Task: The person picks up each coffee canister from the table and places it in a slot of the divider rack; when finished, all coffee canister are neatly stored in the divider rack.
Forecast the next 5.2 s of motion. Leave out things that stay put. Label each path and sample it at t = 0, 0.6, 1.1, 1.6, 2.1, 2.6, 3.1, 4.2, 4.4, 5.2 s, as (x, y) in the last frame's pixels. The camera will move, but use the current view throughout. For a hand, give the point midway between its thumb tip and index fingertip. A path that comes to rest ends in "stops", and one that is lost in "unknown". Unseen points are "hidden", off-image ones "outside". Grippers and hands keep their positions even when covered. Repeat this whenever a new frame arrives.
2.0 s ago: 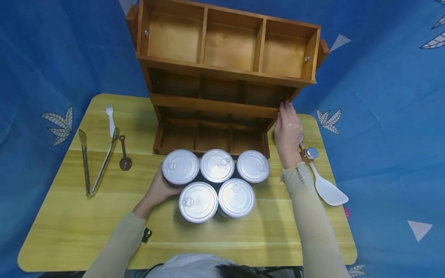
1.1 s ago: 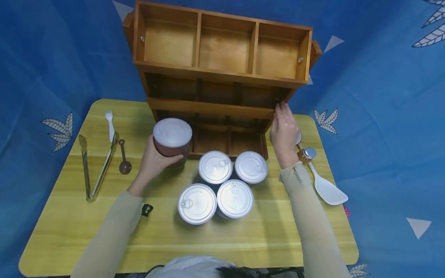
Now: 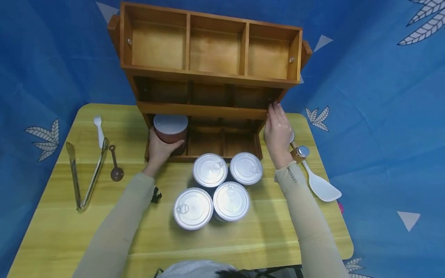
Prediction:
brown coffee canister with white lid: (210, 172) (210, 172) (210, 172) (210, 172) (209, 172) (210, 173) (206, 169) (209, 143) (211, 138) (210, 134)
left hand: (172, 132) (171, 136) (163, 156) (193, 167) (205, 172) (209, 173) (205, 169) (208, 141) (209, 135) (209, 132)

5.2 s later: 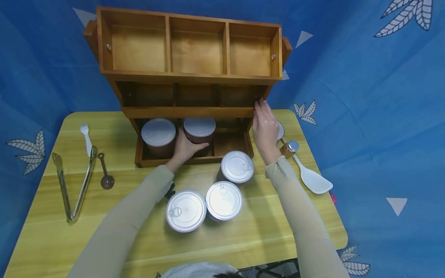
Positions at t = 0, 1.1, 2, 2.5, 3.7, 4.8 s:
brown coffee canister with white lid: (236, 168) (236, 168) (236, 168) (237, 169) (236, 155) (241, 138)
left hand: (198, 133) (194, 153) (228, 163) (234, 168) (236, 154) (242, 135)

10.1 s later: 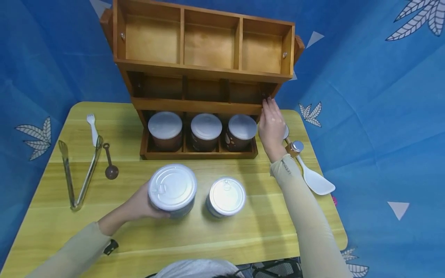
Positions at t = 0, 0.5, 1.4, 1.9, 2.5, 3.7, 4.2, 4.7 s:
blue coffee canister with white lid: (173, 192) (160, 163) (127, 18) (138, 10) (149, 21) (151, 28) stops
left hand: (173, 192) (159, 164) (124, 12) (135, 4) (147, 24) (193, 161) (214, 193) (225, 197)

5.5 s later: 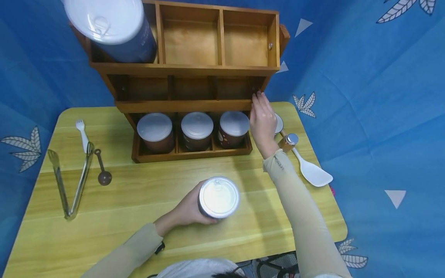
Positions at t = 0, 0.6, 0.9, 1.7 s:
blue coffee canister with white lid: (218, 198) (197, 161) (190, 128) (196, 15)
left hand: (218, 199) (198, 160) (191, 128) (195, 11)

